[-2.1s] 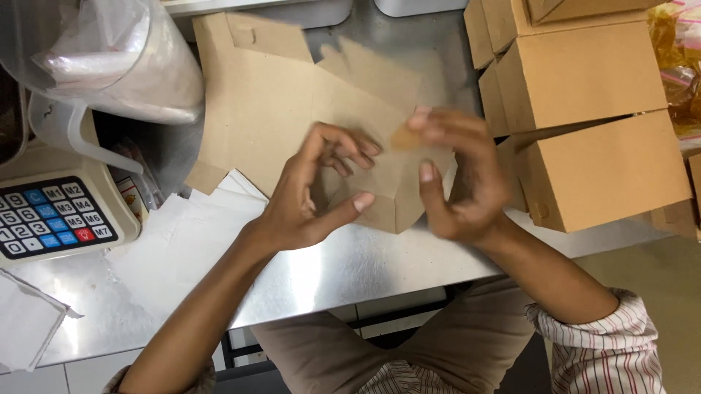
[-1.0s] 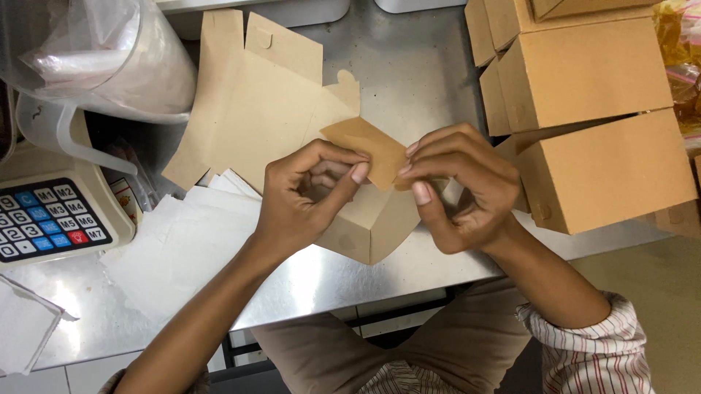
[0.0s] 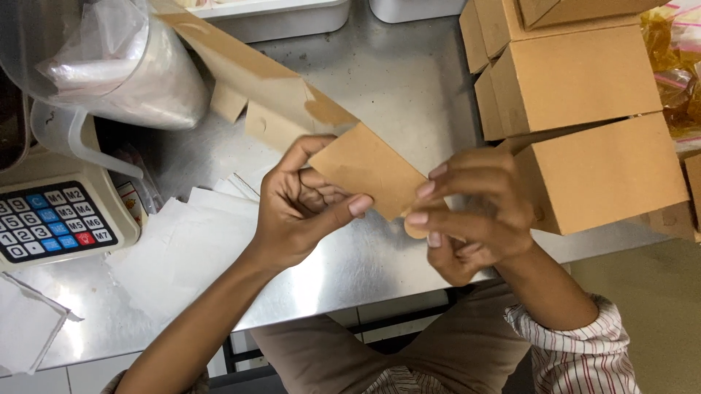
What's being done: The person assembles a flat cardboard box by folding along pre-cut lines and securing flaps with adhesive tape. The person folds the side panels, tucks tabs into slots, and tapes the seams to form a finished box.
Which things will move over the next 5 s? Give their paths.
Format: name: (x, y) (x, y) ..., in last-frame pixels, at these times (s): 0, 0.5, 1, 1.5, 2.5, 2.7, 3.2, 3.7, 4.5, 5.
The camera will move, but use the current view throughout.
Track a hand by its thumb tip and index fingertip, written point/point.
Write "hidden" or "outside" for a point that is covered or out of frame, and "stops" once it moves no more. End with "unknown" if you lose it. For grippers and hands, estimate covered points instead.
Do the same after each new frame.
brown die-cut cardboard box blank: (312, 120) (293, 115) (294, 130) (297, 137) (296, 140) stops
left hand: (366, 206)/(347, 155) (358, 190)/(343, 165) (368, 179)/(364, 164) (380, 193)/(375, 179) (381, 190)/(379, 185) (381, 192)/(380, 188) (386, 193)/(386, 184) (383, 193)/(382, 184) (384, 194)/(381, 188) (396, 195)/(386, 193)
right hand: (433, 223)/(416, 215) (441, 239)/(440, 229) (437, 161)/(431, 156) (432, 163)/(429, 149) (400, 170)/(402, 180) (399, 173)/(404, 182) (398, 169)/(404, 176) (394, 177)/(401, 177) (398, 165)/(401, 181) (400, 160)/(400, 178)

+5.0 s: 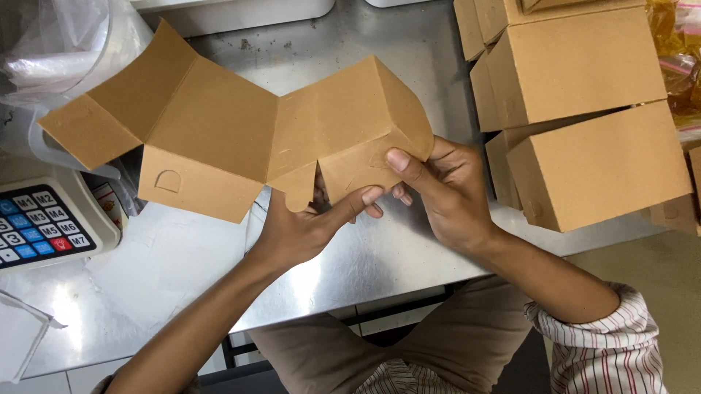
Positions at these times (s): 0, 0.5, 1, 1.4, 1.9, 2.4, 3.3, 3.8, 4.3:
left hand: (387, 192)/(376, 189) (386, 197)/(382, 194) (397, 193)/(387, 192) (393, 189)/(386, 190) (396, 189)/(389, 186) (386, 192)/(385, 186) (375, 191)/(370, 178) (354, 187)/(358, 178) (311, 198)/(307, 133)
right hand: (392, 154)/(392, 173) (388, 162)/(396, 176) (384, 170)/(389, 175) (411, 158)/(385, 172) (381, 171)/(391, 192) (394, 158)/(392, 178) (400, 170)/(383, 180) (468, 147)/(445, 191) (384, 138)/(352, 78)

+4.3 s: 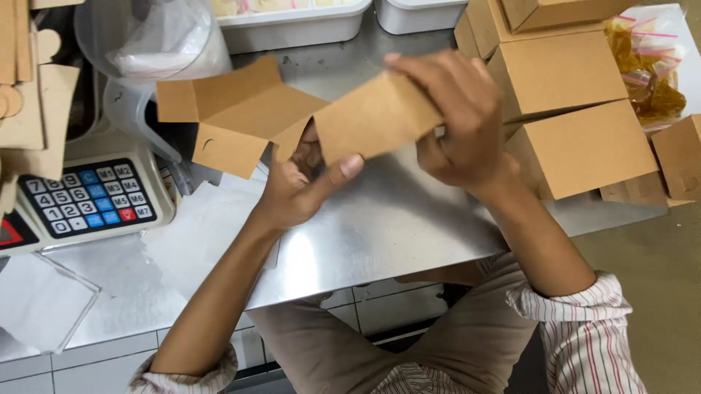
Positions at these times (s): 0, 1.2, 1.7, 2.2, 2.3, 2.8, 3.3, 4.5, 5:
brown die-cut cardboard box blank: (323, 115) (346, 65) (339, 61) (342, 66) (343, 66) (342, 66) (341, 63) (335, 69) (334, 69)
left hand: (355, 160)/(352, 111) (332, 117)/(340, 113) (333, 124)/(338, 126) (341, 133)/(342, 134) (342, 133)/(342, 138) (341, 133)/(340, 140) (342, 133)/(345, 131) (357, 141)/(359, 122) (346, 137)/(347, 129)
right hand: (416, 106)/(393, 63) (372, 123)/(351, 113) (365, 133)/(374, 128) (377, 124)/(384, 128) (379, 123)/(385, 128) (366, 120)/(384, 129) (365, 114)/(381, 123) (377, 105)/(380, 33) (387, 113)/(401, 69)

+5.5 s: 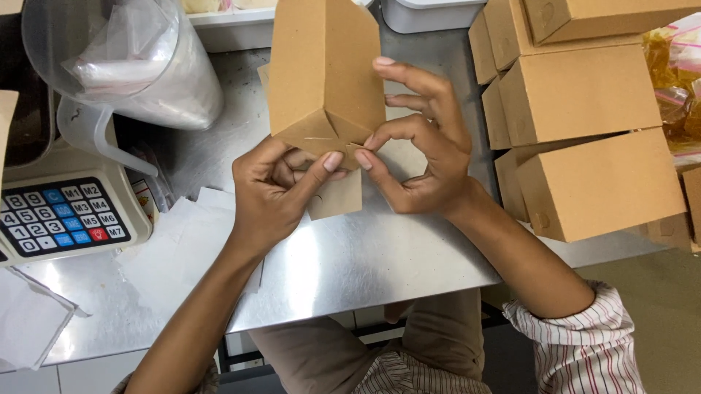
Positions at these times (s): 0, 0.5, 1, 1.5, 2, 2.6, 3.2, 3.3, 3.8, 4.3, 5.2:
brown die-cut cardboard box blank: (325, 88) (322, 91) (321, 100) (340, 94) (338, 96) (297, 125) (289, 120) (288, 123) (289, 127) (287, 131) (297, 128)
left hand: (335, 162)/(330, 147) (334, 159)/(317, 125) (343, 177)/(329, 141) (348, 167)/(354, 183) (324, 170)/(363, 151) (319, 165)/(306, 141) (340, 161)/(342, 133) (340, 163)/(342, 134) (331, 162)/(334, 133) (329, 163)/(332, 134) (327, 168)/(329, 141)
right hand: (360, 146)/(373, 143) (355, 147)/(362, 146) (402, 95)/(393, 52) (386, 147)/(416, 35) (376, 167)/(441, 39) (358, 192)/(337, 140) (343, 155)/(358, 144) (345, 151)/(362, 146) (363, 140)/(380, 140) (359, 140)/(378, 140) (359, 153)/(376, 64)

